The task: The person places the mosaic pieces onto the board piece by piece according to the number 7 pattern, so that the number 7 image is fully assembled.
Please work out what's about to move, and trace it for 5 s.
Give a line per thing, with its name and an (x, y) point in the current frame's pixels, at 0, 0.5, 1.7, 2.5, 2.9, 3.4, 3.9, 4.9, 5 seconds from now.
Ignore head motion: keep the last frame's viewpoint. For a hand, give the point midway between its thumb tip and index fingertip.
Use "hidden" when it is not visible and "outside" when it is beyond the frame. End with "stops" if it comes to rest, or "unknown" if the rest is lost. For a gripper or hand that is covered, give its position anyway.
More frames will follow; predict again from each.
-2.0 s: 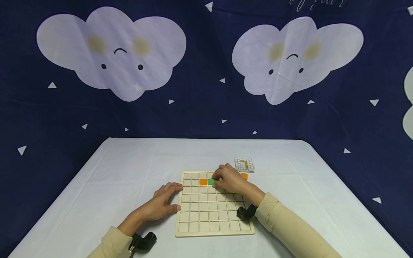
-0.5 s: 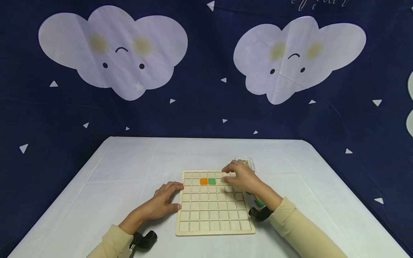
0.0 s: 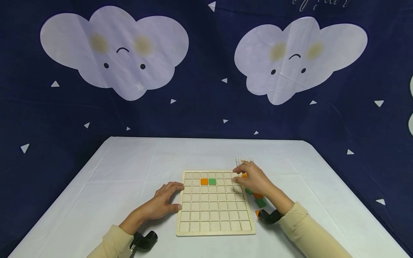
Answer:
right hand: (234, 176) (243, 176) (249, 176) (248, 177) (249, 178) (251, 179) (251, 179) (243, 176) (242, 176)

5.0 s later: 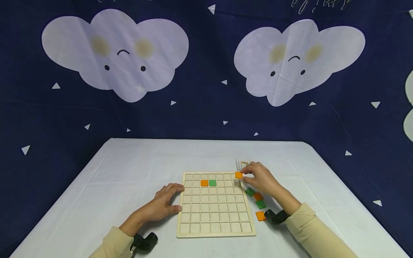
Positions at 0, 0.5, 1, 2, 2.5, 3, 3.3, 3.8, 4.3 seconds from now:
orange square tile: (239, 175) (234, 176) (229, 176) (223, 178) (222, 180) stops
right hand: (242, 177) (237, 177) (232, 177) (225, 180) (224, 181) stops

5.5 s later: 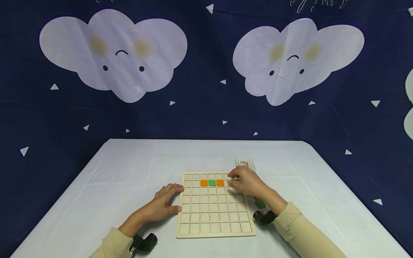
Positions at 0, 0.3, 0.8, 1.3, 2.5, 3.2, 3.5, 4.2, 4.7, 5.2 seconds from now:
right hand: (230, 181) (232, 181) (238, 182) (244, 185) (248, 192) (252, 193) (254, 193) (255, 193) (255, 192) (254, 189)

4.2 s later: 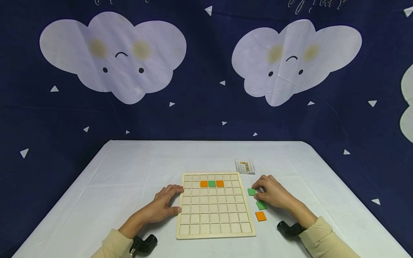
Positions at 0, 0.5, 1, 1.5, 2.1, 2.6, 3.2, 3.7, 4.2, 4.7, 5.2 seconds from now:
green square tile: (252, 191) (252, 191) (250, 188) (247, 186) (240, 186) (235, 185) (229, 185) (224, 186) (221, 186) stops
right hand: (255, 193) (255, 192) (254, 189) (250, 188) (243, 187) (238, 187) (232, 187) (227, 186) (224, 187) stops

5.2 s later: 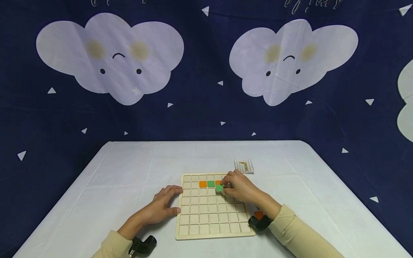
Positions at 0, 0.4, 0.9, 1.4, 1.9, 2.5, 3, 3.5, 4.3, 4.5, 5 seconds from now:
right hand: (222, 190) (222, 191) (222, 191) (221, 192) (222, 191) (227, 186) (232, 185) (238, 185) (248, 188) (251, 189) (258, 192)

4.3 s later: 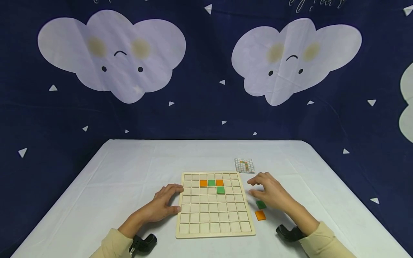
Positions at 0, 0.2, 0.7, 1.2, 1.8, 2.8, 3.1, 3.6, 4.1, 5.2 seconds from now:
orange square tile: hidden hidden hidden (261, 195) (262, 195) (262, 195) (262, 196) (262, 196) (262, 195) (253, 188)
right hand: (249, 188) (252, 189) (258, 192) (263, 193) (264, 195) (264, 196) (264, 197) (265, 197) (266, 196) (255, 190)

